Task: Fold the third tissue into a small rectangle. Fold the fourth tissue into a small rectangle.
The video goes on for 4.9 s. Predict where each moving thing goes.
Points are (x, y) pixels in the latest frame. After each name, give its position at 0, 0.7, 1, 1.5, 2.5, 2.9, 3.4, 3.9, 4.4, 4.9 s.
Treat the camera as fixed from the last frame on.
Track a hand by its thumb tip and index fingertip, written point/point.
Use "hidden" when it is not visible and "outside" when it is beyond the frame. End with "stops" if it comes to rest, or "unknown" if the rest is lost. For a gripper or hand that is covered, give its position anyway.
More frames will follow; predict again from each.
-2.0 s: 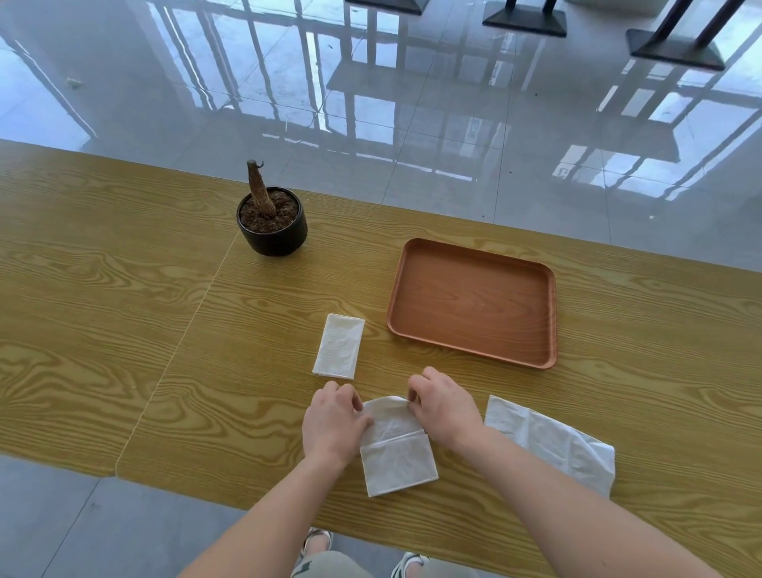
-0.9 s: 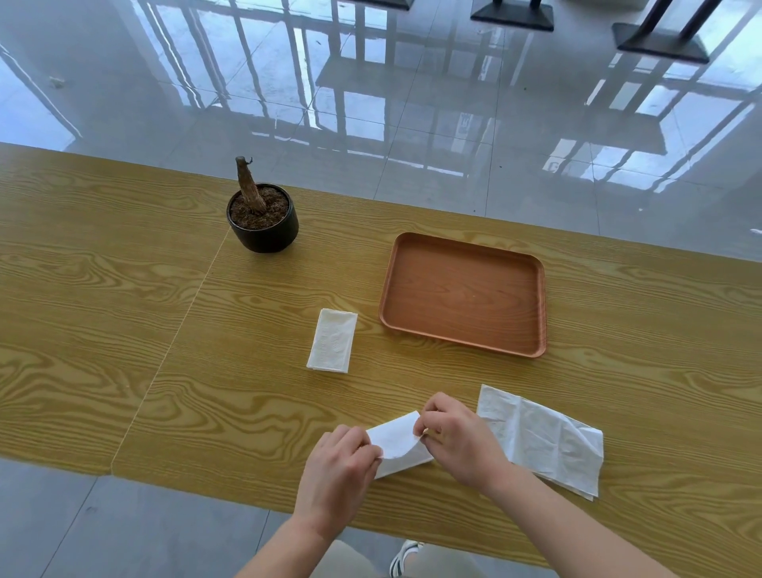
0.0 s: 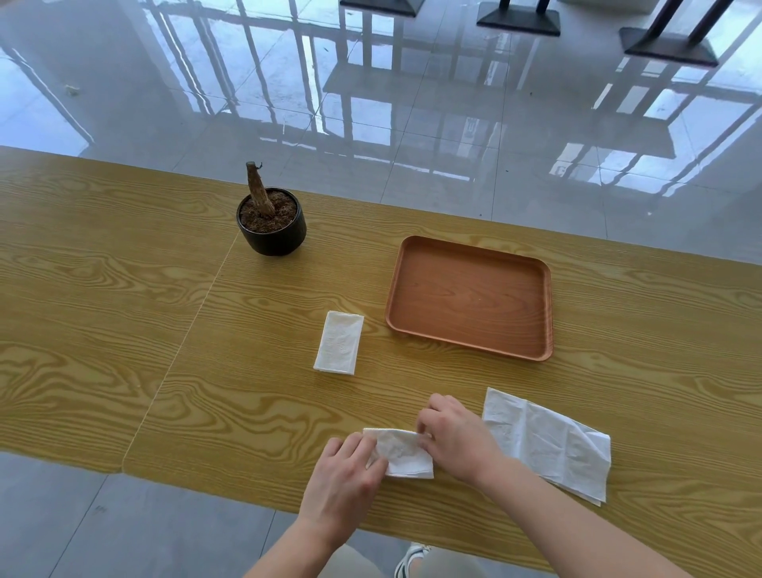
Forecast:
white paper tissue: (399, 454) (398, 448) (395, 406) (387, 393) (341, 340) (344, 343) (343, 343) (342, 343) stops
left hand: (360, 477)/(369, 476) (383, 466)/(374, 455) (402, 425)/(387, 432) (373, 421)/(372, 424) (321, 347)/(319, 352) (324, 349)/(321, 351) (321, 352)/(317, 353) (317, 348)/(321, 352) (326, 342)/(322, 331) (388, 365)/(382, 355)
right hand: (417, 431)/(418, 431) (418, 441)/(422, 447) (417, 418)/(421, 425) (402, 413)/(406, 419) (348, 354)/(352, 359) (349, 355)/(353, 359) (355, 353)/(358, 356) (351, 354)/(354, 361) (372, 338)/(375, 347) (445, 362)/(448, 361)

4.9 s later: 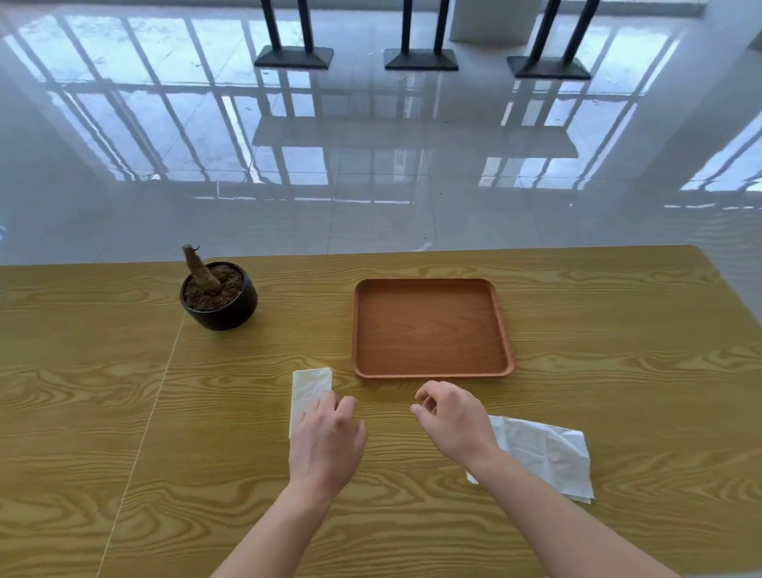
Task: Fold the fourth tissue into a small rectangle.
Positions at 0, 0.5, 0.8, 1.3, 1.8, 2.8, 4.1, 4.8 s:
white paper tissue: (538, 454) (538, 454) (538, 454) (528, 456) (528, 459) (463, 451) (459, 465) (456, 470)
left hand: (365, 419)/(357, 409) (467, 438)/(458, 423) (502, 435)/(487, 405) (500, 436)/(488, 412) (490, 422)/(498, 415) (441, 510)/(445, 476) (473, 521)/(460, 464) (449, 495)/(449, 448)
right hand: (419, 403)/(422, 400) (536, 435)/(530, 422) (555, 436)/(551, 408) (550, 433)/(548, 421) (558, 438)/(554, 438) (528, 481)/(526, 476) outside/(487, 528) (520, 531)/(512, 487)

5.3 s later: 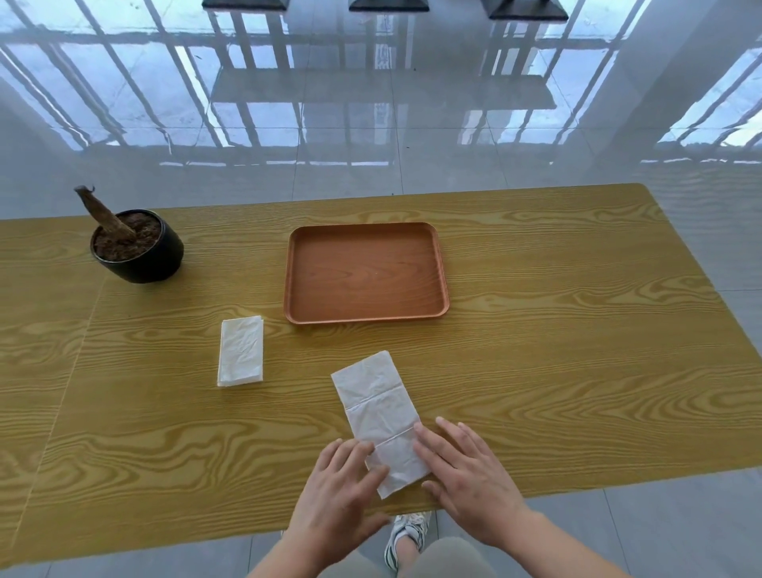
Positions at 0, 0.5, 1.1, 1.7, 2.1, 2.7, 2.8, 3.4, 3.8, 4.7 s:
left hand: (389, 533)/(382, 481) (371, 503)/(370, 495) (368, 495)/(367, 495) (374, 447)/(372, 441) (361, 432)/(359, 418) (390, 503)/(378, 437) (390, 506)/(379, 437) (367, 380)/(346, 362) (369, 387)/(353, 370) (364, 383)/(364, 385)
right hand: (427, 485)/(420, 447) (422, 506)/(422, 455) (427, 528)/(426, 466) (425, 442)/(420, 442) (417, 420)/(415, 396) (414, 488)/(413, 432) (411, 491)/(412, 432) (405, 373)/(407, 347) (401, 375)/(403, 371) (401, 376)/(397, 360)

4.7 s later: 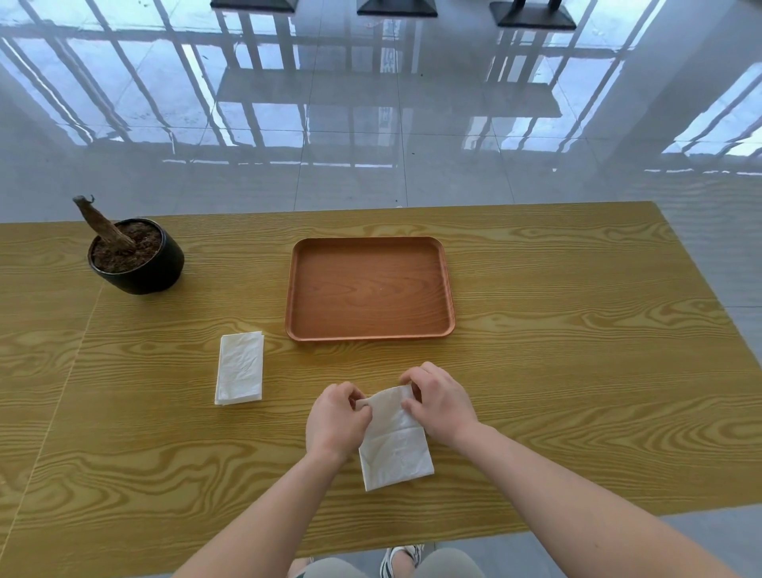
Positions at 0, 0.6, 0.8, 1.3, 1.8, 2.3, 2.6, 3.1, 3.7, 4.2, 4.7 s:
white paper tissue: (394, 439) (393, 440) (393, 448) (388, 457) (388, 459) (387, 458) (388, 459) (388, 461) (360, 396) (294, 411) (232, 351)
left hand: (367, 404)/(367, 407) (375, 416)/(373, 415) (370, 436)/(371, 433) (354, 481)/(361, 481) (397, 514)/(374, 444) (368, 461)/(355, 435) (372, 455)/(361, 429) (369, 458)/(362, 428) (365, 419)/(365, 422) (281, 427)/(283, 428) (219, 370)/(214, 347)
right hand: (405, 398)/(401, 380) (409, 405)/(409, 403) (415, 426)/(413, 425) (410, 477)/(416, 473) (391, 506)/(398, 439) (406, 447)/(410, 416) (405, 445)/(408, 432) (415, 437)/(408, 439) (376, 418)/(389, 416) (311, 408)/(315, 412) (254, 366)/(258, 368)

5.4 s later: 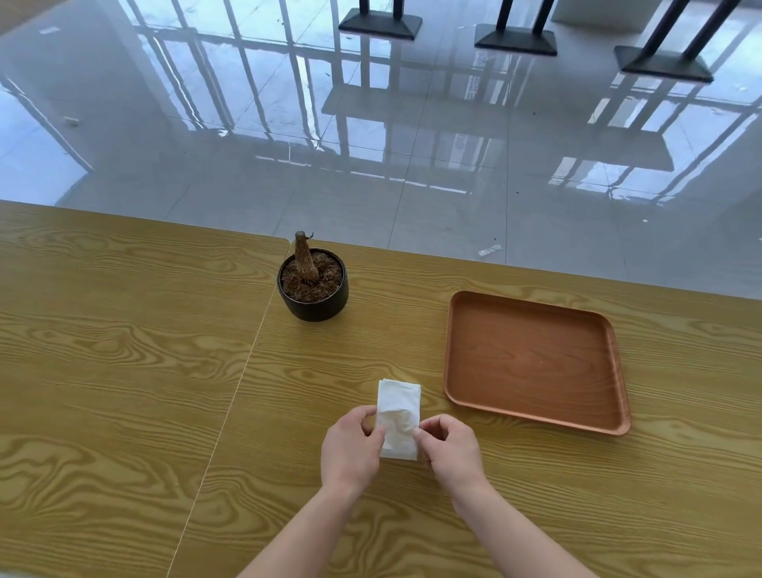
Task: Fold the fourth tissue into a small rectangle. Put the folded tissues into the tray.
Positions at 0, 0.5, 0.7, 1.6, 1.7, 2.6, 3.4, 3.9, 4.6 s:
white paper tissue: (399, 418) (399, 419) (400, 419) (396, 426) (398, 430) (407, 443) (443, 420) (500, 364) (490, 317)
stack of folded white tissues: hidden hidden hidden (396, 426) (398, 430) (406, 443) (443, 420) (500, 364) (490, 317)
left hand: (383, 422)/(380, 404) (379, 419)/(367, 407) (379, 419)/(366, 412) (382, 458)/(371, 450) (382, 453)/(363, 444) (388, 452)/(381, 437) (421, 421)/(421, 405) (471, 371)/(470, 356) (467, 322)/(465, 319)
right hand: (412, 433)/(416, 438) (418, 435)/(422, 435) (423, 434)/(423, 437) (416, 403)/(414, 396) (421, 411)/(422, 417) (434, 433)/(436, 429) (466, 433)/(467, 429) (521, 378)/(520, 379) (510, 324)/(512, 326)

